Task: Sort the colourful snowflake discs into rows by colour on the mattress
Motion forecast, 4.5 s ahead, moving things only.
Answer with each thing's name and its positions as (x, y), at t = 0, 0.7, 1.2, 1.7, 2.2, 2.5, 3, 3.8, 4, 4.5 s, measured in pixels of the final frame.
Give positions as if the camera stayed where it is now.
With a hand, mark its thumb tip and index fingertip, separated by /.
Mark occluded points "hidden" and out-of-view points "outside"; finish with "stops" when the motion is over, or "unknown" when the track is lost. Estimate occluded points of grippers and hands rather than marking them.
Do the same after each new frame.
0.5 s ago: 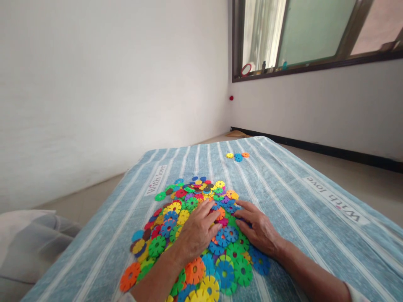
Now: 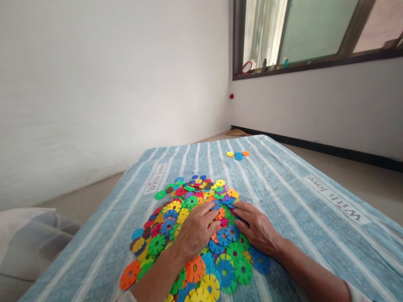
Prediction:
blue snowflake disc: (230, 202) (241, 214) (241, 215) (234, 230) (233, 232) (233, 232) (233, 233) (232, 237) (231, 238) (237, 223)
blue snowflake disc: (217, 204) (215, 209) (217, 214) (217, 215) (217, 217) (218, 219) (218, 220) hidden hidden hidden
left hand: (218, 222)/(220, 214) (214, 216)/(217, 216) (215, 217)/(221, 213) (212, 213)/(216, 213) (215, 214)/(220, 214) stops
right hand: (236, 221)/(230, 214) (244, 212)/(239, 212) (243, 214)/(239, 212) (238, 227)/(233, 221) (238, 230)/(230, 223) (238, 232)/(230, 225) (236, 238)/(227, 226) (239, 241)/(232, 235) (238, 242)/(235, 238) (239, 223)/(243, 219)

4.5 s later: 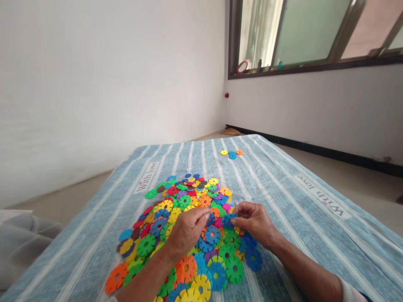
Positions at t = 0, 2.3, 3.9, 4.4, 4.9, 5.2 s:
blue snowflake disc: (229, 221) (235, 156) stops
right hand: (231, 222)/(235, 217) (238, 161)/(240, 158) (245, 193)/(243, 197) (245, 195)/(243, 199) (242, 203)/(241, 205) (238, 210)/(236, 211)

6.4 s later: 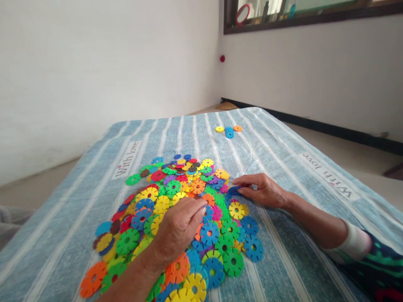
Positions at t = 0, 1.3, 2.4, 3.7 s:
dark blue snowflake disc: (236, 191) (237, 181) (248, 221) (247, 232)
right hand: (240, 193)/(232, 190) (240, 181)/(238, 184) (249, 219)/(256, 222) (250, 231)/(254, 221)

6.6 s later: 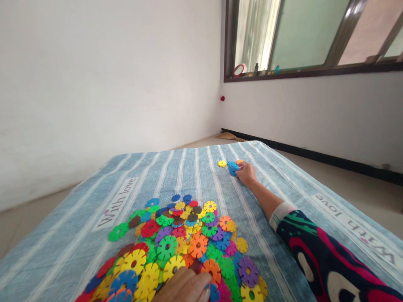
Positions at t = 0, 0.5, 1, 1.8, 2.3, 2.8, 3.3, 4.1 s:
blue snowflake disc: hidden hidden hidden (214, 299) (214, 299) outside outside outside
right hand: (239, 173)/(237, 168) (238, 178)/(238, 169) (250, 213)/(245, 210) (267, 270)/(263, 279) (269, 272)/(266, 282) (271, 272)/(267, 282) (271, 271)/(268, 282) (271, 281)/(263, 276)

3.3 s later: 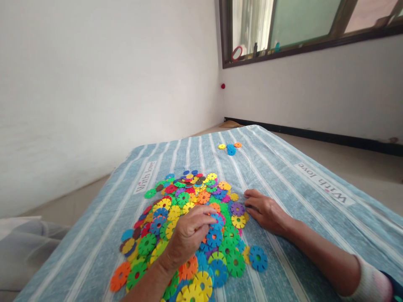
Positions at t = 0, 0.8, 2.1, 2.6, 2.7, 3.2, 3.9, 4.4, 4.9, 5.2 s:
blue snowflake disc: (216, 222) (218, 230) (244, 212) (244, 211) (244, 211) (243, 212) (243, 212) (237, 227) (233, 236) (234, 239)
light blue snowflake disc: hidden hidden hidden hidden hidden (200, 215) (208, 219) (216, 224) (225, 239) (224, 235)
left hand: (208, 223)/(217, 225) (216, 227)/(220, 226) (234, 259)/(232, 231) (207, 224)/(210, 215) (204, 222)/(208, 216) (198, 221)/(199, 211) (199, 209)/(202, 211) (212, 217)/(209, 233) (225, 229)/(219, 248) (221, 224)/(210, 241)
right hand: (249, 208)/(246, 214) (246, 210)/(242, 208) (245, 214)/(247, 213) (245, 212)/(246, 212) (245, 211)/(247, 212) (243, 213)/(246, 214) (242, 213)/(245, 215) (238, 228)/(240, 226) (234, 239)/(234, 230) (234, 241)/(232, 233)

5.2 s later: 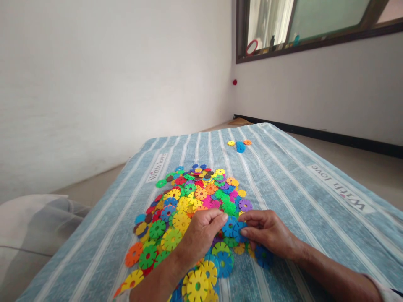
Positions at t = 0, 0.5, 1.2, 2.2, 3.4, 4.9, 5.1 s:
blue snowflake disc: (240, 232) (240, 232) (240, 234) (239, 235) (254, 204) stops
light blue snowflake disc: (230, 226) (229, 225) (228, 225) (233, 236) hidden hidden hidden
left hand: (228, 216)/(216, 231) (226, 213)/(212, 228) (224, 214)/(212, 228) (233, 224)/(223, 241) (222, 261)/(221, 250) (220, 241)/(216, 245) (221, 240)/(217, 246)
right hand: (240, 233)/(238, 226) (240, 235)/(239, 229) (241, 237)/(241, 232) (240, 239)/(241, 235) (255, 202)/(257, 202) stops

